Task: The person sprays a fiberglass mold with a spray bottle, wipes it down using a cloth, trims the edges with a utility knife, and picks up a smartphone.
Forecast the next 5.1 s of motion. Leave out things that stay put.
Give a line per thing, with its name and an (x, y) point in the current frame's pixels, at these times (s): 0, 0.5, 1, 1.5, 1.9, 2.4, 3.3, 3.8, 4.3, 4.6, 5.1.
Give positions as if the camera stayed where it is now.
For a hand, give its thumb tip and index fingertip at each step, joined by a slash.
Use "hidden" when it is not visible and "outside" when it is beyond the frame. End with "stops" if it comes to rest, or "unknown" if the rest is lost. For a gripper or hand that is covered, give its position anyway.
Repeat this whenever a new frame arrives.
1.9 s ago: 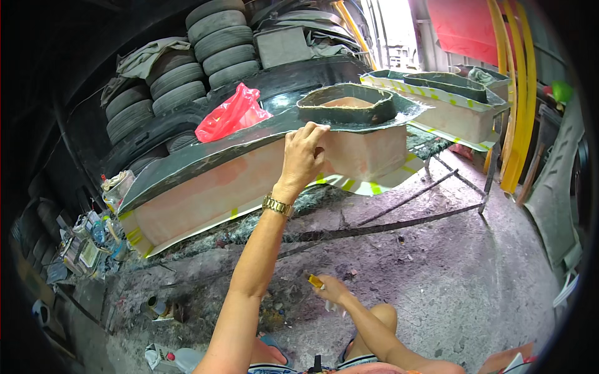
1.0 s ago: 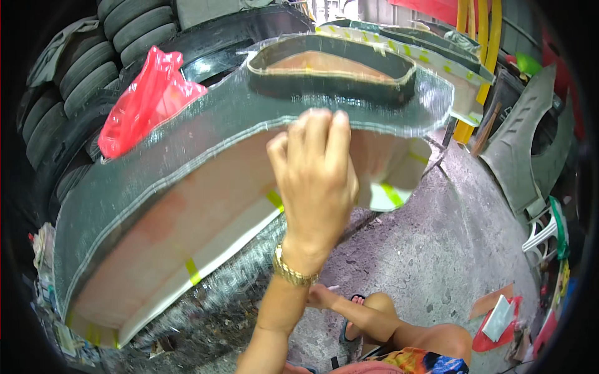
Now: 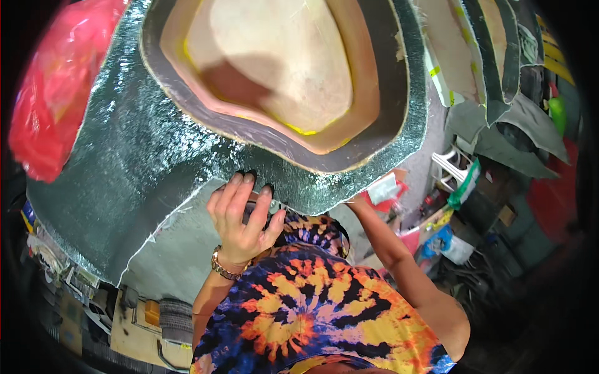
yellow utility knife: hidden hidden hidden hidden hidden (339, 169) (346, 145) (344, 156) (345, 156) (346, 154) (342, 158)
left hand: (276, 210)/(268, 190) (350, 253)/(345, 245) (355, 240)/(342, 232) (351, 238)/(340, 224) (341, 214)/(336, 195) (325, 178)/(315, 154) (325, 169)/(312, 145) (324, 167)/(317, 138) (322, 158)/(320, 125) (331, 167)/(330, 137) outside

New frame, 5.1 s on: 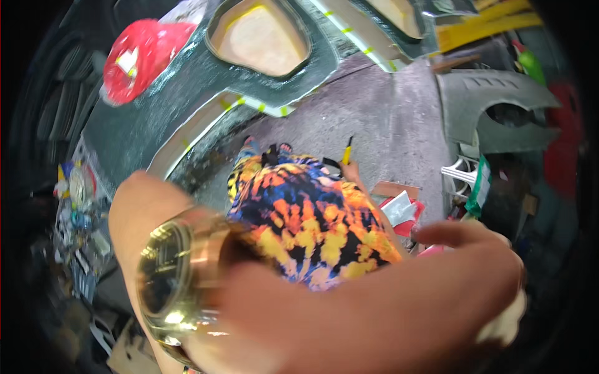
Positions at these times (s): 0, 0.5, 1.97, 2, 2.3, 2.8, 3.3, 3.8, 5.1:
yellow utility knife: (347, 154) (334, 157) (321, 143) (320, 143) (308, 150) (268, 156) (263, 164) (240, 171) (219, 166)
left hand: (374, 328)/(419, 313) (260, 358)/(299, 354) (261, 209)/(259, 193) (263, 215)/(260, 198) (285, 230)/(281, 220) (276, 223)/(263, 219) (242, 207)/(227, 201) (229, 203)/(220, 197) (224, 167)/(224, 168)
right hand: (338, 169)/(340, 170) (327, 164)/(329, 164) (320, 154)/(323, 151) (319, 154)/(322, 151) (310, 159)/(314, 155) (274, 164)/(274, 159) (268, 164)/(267, 160) (249, 170)/(246, 167) (255, 158)/(252, 156)

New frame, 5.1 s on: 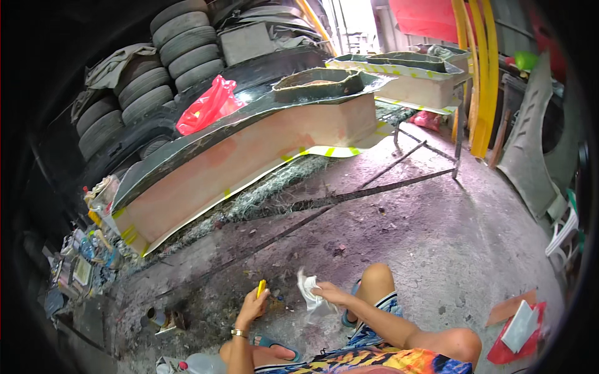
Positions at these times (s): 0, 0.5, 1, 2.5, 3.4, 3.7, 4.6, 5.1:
white cloth: (311, 293) (330, 201) (296, 171) (294, 153) (238, 179) (257, 172) (167, 193) (201, 206)
right hand: (311, 289)/(308, 289) (325, 166)/(323, 163) (258, 143)/(256, 137) (286, 127)/(286, 117) (233, 166)/(227, 158) (227, 162)/(229, 159) (180, 205)/(172, 198) (178, 205)/(172, 199)

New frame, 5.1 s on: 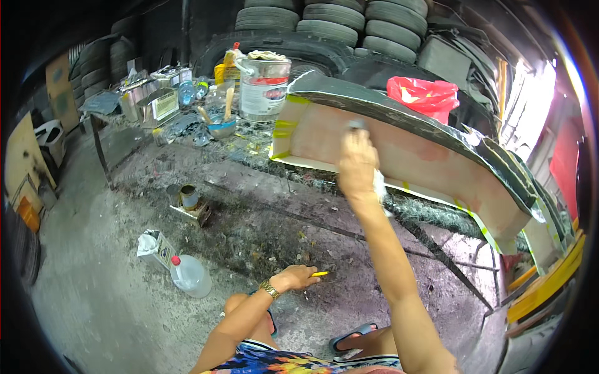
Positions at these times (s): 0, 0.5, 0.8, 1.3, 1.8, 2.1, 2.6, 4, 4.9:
yellow utility knife: (320, 274) (305, 276) (307, 274) (299, 280) (313, 278) stops
white cloth: (373, 173) (426, 186) (352, 155) (451, 190) (398, 168) (315, 130) (333, 120) (322, 120) (345, 185)
left hand: (319, 280)/(314, 275) (305, 282)/(297, 278) (307, 280)/(300, 275) (301, 287)/(294, 281) (313, 283)/(308, 278) (314, 283)/(311, 276) (312, 282)/(308, 276) (318, 284)/(313, 277) (317, 285)/(309, 281)
right hand: (351, 150)/(350, 139) (428, 169)/(430, 161) (333, 141)/(333, 132) (458, 182)/(458, 176) (387, 142)/(389, 139) (315, 135)/(315, 125) (342, 136)/(333, 118) (327, 133)/(316, 116) (350, 150)/(351, 142)

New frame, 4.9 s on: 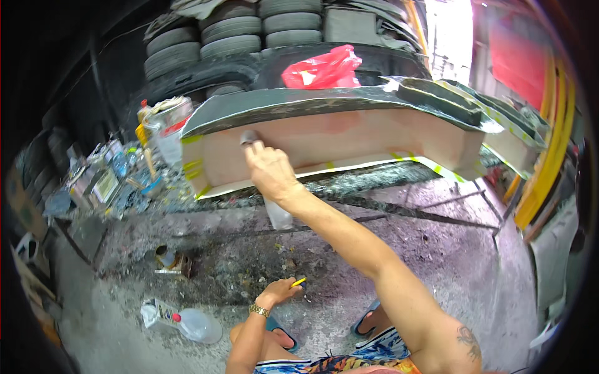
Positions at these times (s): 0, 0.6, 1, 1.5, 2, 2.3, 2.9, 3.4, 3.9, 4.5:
yellow utility knife: (299, 282) (296, 286) (306, 284) (311, 285) (315, 284) (306, 283) (303, 284) (304, 287) (317, 273) (446, 119)
white cloth: (271, 192) (396, 150) (413, 147) (451, 186) (486, 203) (453, 175) (441, 184) (453, 137) (471, 182) (442, 305)
left hand: (302, 289)/(294, 287) (300, 290)/(292, 286) (309, 289)/(302, 285) (314, 290)/(305, 287) (317, 288)/(308, 285) (308, 289)/(298, 288) (306, 290)/(298, 287) (308, 292)/(298, 290) (327, 280)/(325, 276) (438, 128)/(453, 119)
right hand: (262, 158)/(260, 151) (396, 128)/(397, 129) (414, 135)/(412, 127) (449, 155)/(449, 140) (488, 164)/(490, 160) (460, 147)/(461, 147) (448, 149)/(450, 145) (455, 152)/(451, 140) (468, 161)/(469, 157) (453, 288)/(452, 282)

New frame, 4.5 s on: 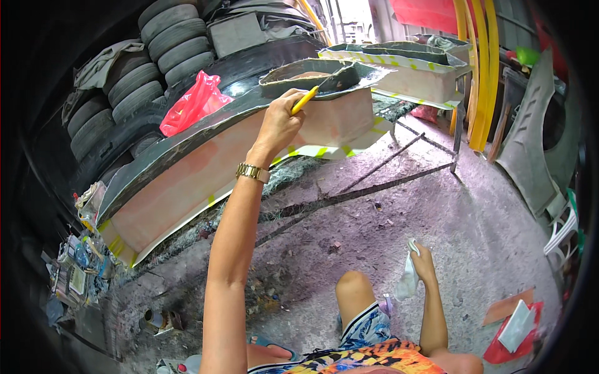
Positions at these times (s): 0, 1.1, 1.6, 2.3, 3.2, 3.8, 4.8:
yellow utility knife: (305, 99) (302, 103) (317, 106) (312, 107) (310, 108) (321, 104) (310, 112)
white cloth: (409, 273) (395, 282) (399, 254) (327, 261) (325, 268) (330, 272) (316, 269)
left hand: (299, 113)/(314, 94) (298, 118)/(313, 96) (311, 116)/(316, 94) (309, 117)/(314, 95) (306, 117)/(312, 95) (313, 113)/(316, 96) (308, 120)/(313, 94)
right hand: (413, 252)/(411, 246) (398, 263)/(397, 256) (403, 238)/(403, 227) (317, 252)/(312, 243) (315, 260)/(309, 249) (317, 259)/(311, 250) (308, 266)/(303, 256)

